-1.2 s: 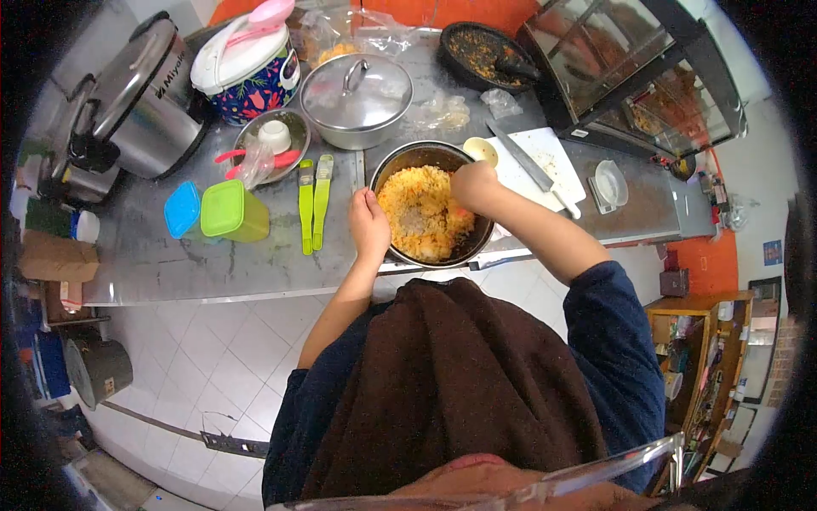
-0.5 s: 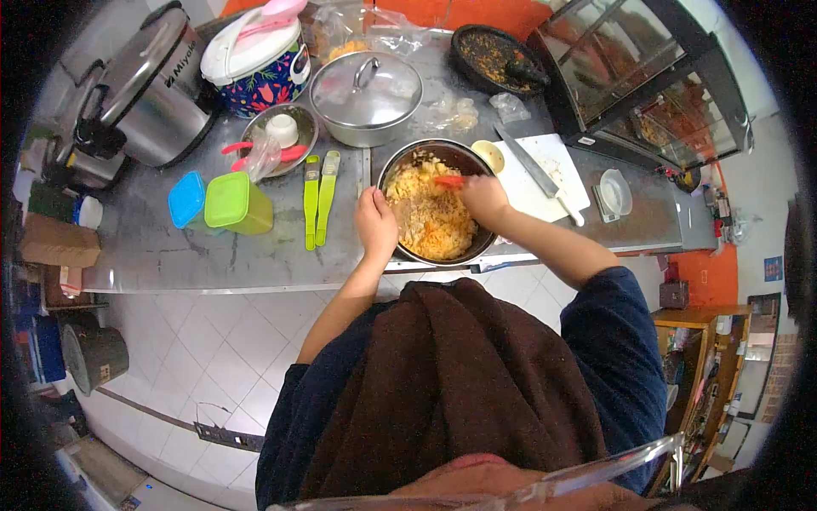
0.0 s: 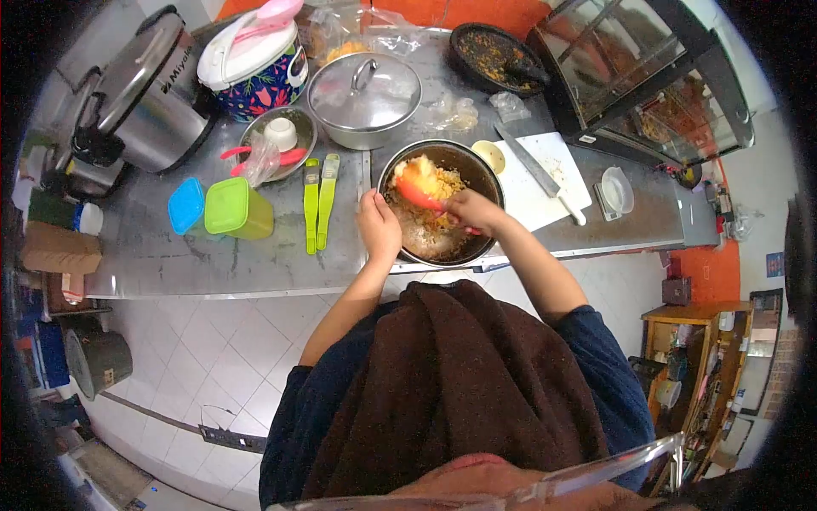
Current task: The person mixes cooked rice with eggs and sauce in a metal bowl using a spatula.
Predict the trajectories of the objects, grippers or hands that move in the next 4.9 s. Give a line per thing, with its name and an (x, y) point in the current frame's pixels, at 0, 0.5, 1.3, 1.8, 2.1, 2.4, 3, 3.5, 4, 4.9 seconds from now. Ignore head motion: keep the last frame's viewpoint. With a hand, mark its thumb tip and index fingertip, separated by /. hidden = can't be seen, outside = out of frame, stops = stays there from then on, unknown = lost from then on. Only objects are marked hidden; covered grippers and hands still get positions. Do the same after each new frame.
red plastic spatula: (424, 197) (439, 191) (445, 238) (441, 239) (425, 191) (428, 189) (469, 214) (441, 238) (445, 236) (440, 185)
yellow rice and egg mixture: (429, 192) (432, 209) (432, 209) (432, 209) (426, 183) (431, 204) stops
right hand: (443, 205)/(441, 218) (456, 194)/(457, 196) (462, 240)/(466, 238) (463, 241)/(463, 241) (441, 197)/(440, 210) (448, 205)/(450, 207) (471, 201)/(473, 197) (468, 235)/(466, 232) (466, 240)/(470, 240) (458, 183)/(463, 183)

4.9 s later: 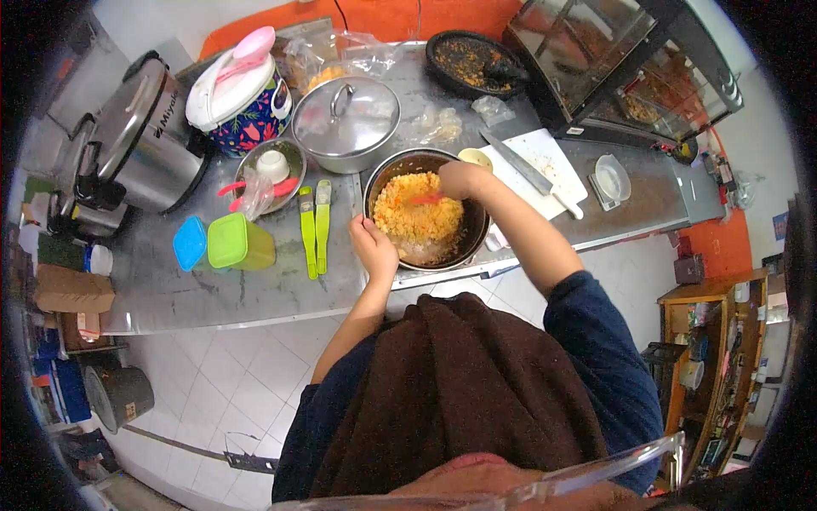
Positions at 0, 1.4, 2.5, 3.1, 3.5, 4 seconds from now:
red plastic spatula: (428, 199) (431, 245) (403, 221) (393, 202) (408, 179) (405, 220)
yellow rice and egg mixture: (419, 210) (419, 210) (419, 210) (419, 210) (419, 210) (405, 199)
left hand: (368, 221)/(364, 216) (368, 220)/(364, 215) (367, 219)/(364, 216) (364, 217)/(363, 217) (368, 217)/(365, 215) (333, 245)/(351, 237)
right hand: (444, 195)/(450, 194) (453, 257)/(457, 252) (418, 220)/(420, 219) (418, 205)/(418, 203) (439, 189)/(437, 185) (426, 217)/(433, 226)

